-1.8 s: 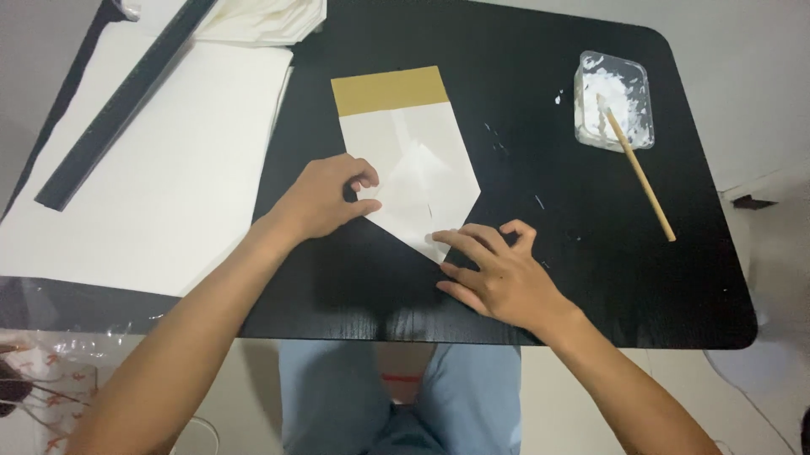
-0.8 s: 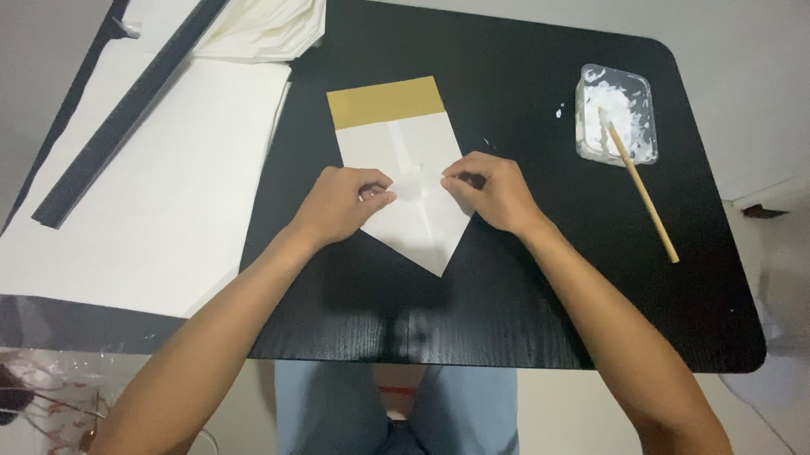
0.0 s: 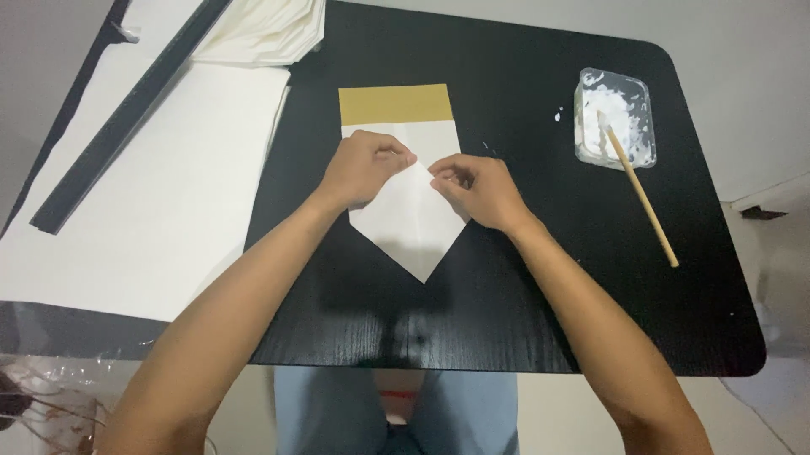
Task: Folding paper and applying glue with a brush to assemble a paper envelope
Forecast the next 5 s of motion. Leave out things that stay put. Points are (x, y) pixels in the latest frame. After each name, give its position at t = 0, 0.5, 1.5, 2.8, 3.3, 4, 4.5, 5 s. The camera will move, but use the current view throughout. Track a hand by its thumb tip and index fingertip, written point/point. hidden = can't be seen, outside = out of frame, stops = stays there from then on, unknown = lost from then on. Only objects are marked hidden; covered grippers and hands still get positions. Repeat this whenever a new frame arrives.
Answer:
left hand: (409, 155)/(413, 154) (385, 185)/(387, 171) (390, 197)/(392, 195) (404, 156)/(409, 154) (404, 154)/(410, 152) (383, 188)/(389, 182) (386, 191)/(394, 185) (379, 213)/(391, 214)
right hand: (441, 185)/(431, 170) (443, 185)/(434, 173) (429, 199)/(426, 191) (436, 178)/(429, 161) (433, 179)/(427, 167) (438, 186)/(432, 171) (444, 191)/(436, 180) (446, 214)/(431, 212)

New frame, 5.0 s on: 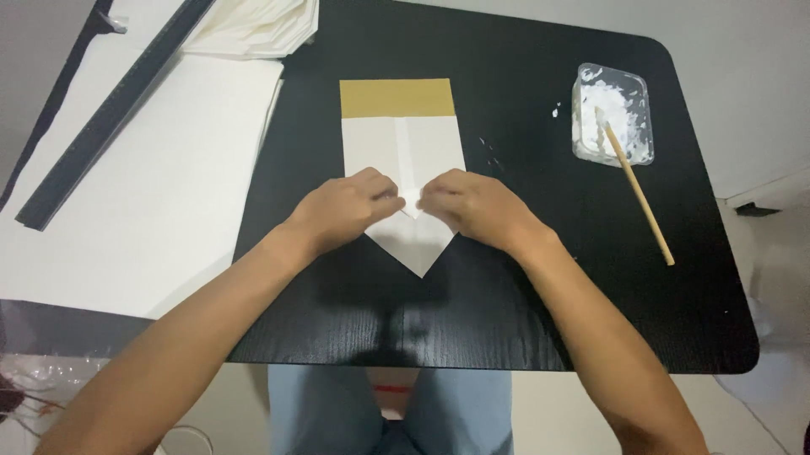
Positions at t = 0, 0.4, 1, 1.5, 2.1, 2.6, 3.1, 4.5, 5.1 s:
wooden glue brush: (634, 185) (634, 185) (634, 185) (631, 183) (694, 142) (723, 123) (569, 229) (637, 185) (713, 137)
left hand: (376, 209)/(388, 210) (374, 218)/(390, 219) (388, 189)/(385, 183) (380, 184)/(400, 176) (385, 185)/(391, 180) (382, 189)/(383, 179) (378, 192)/(389, 168) stops
right hand: (444, 210)/(428, 208) (447, 222)/(420, 221) (431, 191)/(427, 165) (622, 158)/(616, 114) (678, 138)/(665, 136) (763, 121)/(736, 123) (547, 222)/(541, 217) (625, 173)/(628, 174) (736, 136)/(729, 140)

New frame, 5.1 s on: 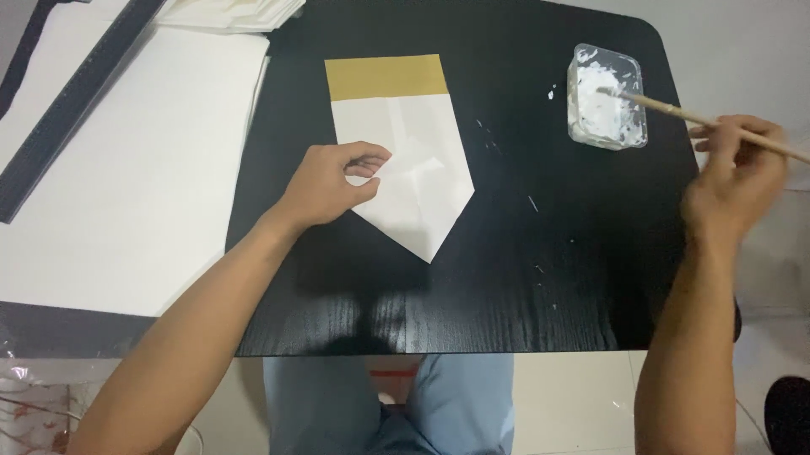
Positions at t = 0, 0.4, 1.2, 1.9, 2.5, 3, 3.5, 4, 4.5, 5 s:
wooden glue brush: (709, 121) (642, 168) (513, 236) (522, 231) (723, 117) (723, 110) (636, 152) (592, 144) (595, 143) (598, 122)
right hand: (733, 121)/(725, 124) (663, 171)/(662, 175) (492, 222)/(485, 214) (500, 215)/(489, 207) (732, 115)/(723, 117) (742, 98)/(730, 108) (632, 142)/(625, 145) (570, 132)/(560, 141) (570, 134)/(560, 142) (574, 111)/(557, 124)

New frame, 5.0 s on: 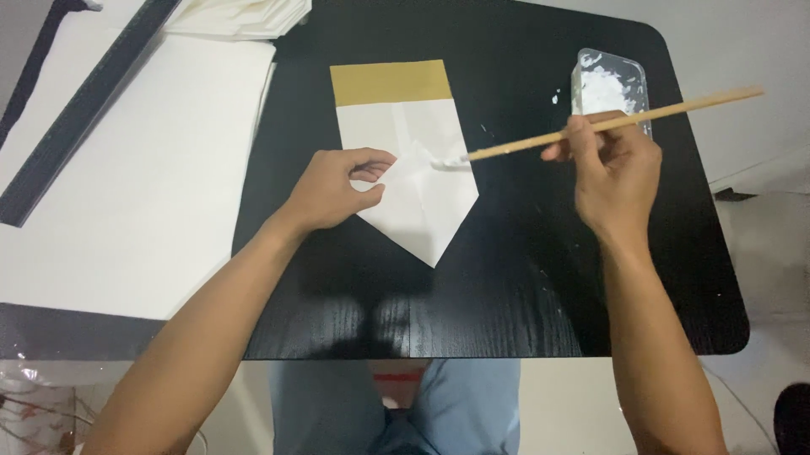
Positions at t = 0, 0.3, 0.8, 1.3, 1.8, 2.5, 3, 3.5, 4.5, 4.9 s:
wooden glue brush: (602, 126) (593, 116) (592, 116) (653, 148) (631, 165) stops
left hand: (382, 188)/(391, 159) (382, 189)/(392, 160) (381, 189)/(392, 161) (381, 187)/(398, 171) (379, 189)/(399, 186) (388, 192)/(405, 193) (392, 216)/(396, 217) (387, 210)/(395, 210) (387, 273)/(401, 256) (400, 271)/(418, 260)
right hand: (577, 116)/(561, 129) (565, 103)/(551, 119) (568, 104)/(551, 116) (644, 155)/(645, 142) (653, 173)/(649, 143) (460, 209)/(432, 204) (461, 220)/(435, 221) (470, 200)/(445, 200) (463, 267)/(445, 260) (466, 259)/(437, 248)

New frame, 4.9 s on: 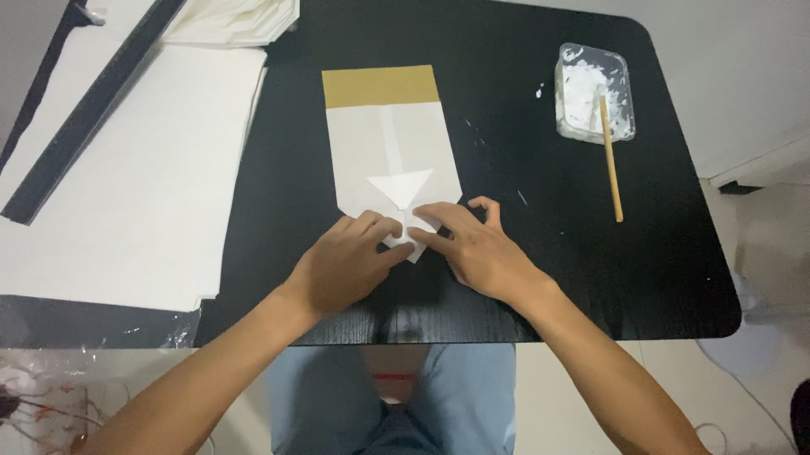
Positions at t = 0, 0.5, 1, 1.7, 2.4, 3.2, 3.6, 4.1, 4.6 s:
white paper envelope with gold band: (392, 159) (393, 158) (393, 158) (408, 264) (404, 262) (405, 245) (403, 254) (399, 245) (383, 214)
left hand: (385, 262)/(403, 251) (407, 250)/(390, 252) (396, 271)/(404, 241) (372, 366)/(377, 349) (396, 407)/(391, 349) (388, 349)/(400, 310) (371, 363)/(380, 350) (354, 340)/(379, 348) (377, 303)/(387, 286)
right hand: (447, 247)/(419, 238) (449, 244)/(418, 236) (445, 249)/(425, 239) (434, 365)/(436, 355) (412, 400)/(408, 322) (420, 392)/(416, 318) (437, 359)/(431, 348) (438, 346)/(437, 336) (428, 315)/(424, 302)

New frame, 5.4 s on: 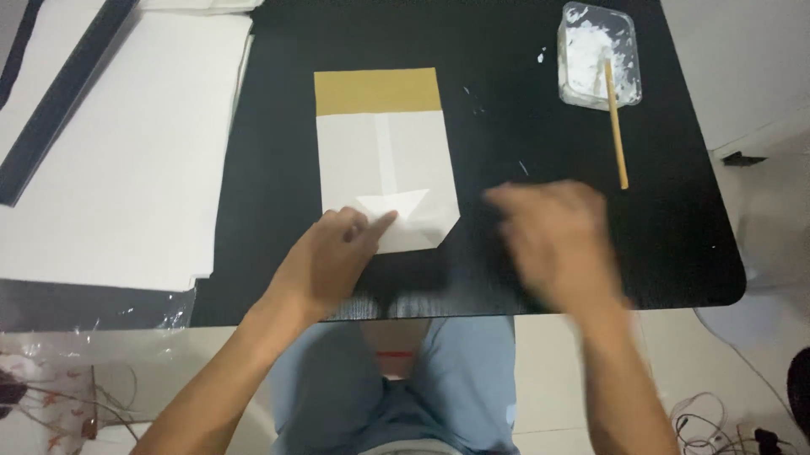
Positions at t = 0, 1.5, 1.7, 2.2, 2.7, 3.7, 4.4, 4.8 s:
white paper envelope with gold band: (386, 162) (391, 149) stops
wooden glue brush: (615, 119) (705, 68) (670, 122) (623, 211) (622, 215) (613, 218) (597, 237) (582, 230)
left hand: (363, 256)/(378, 233) (396, 278)/(404, 246) (397, 276)/(403, 246) (400, 281)/(410, 247) (401, 282)/(410, 248) (403, 282)/(400, 238) stops
right hand: (511, 220)/(497, 195) (782, 64)/(760, 70) (751, 122)/(731, 131) (651, 212)/(638, 204) (637, 218)/(623, 210) (641, 224)/(628, 214) (587, 246)/(576, 239) (564, 238)/(551, 234)

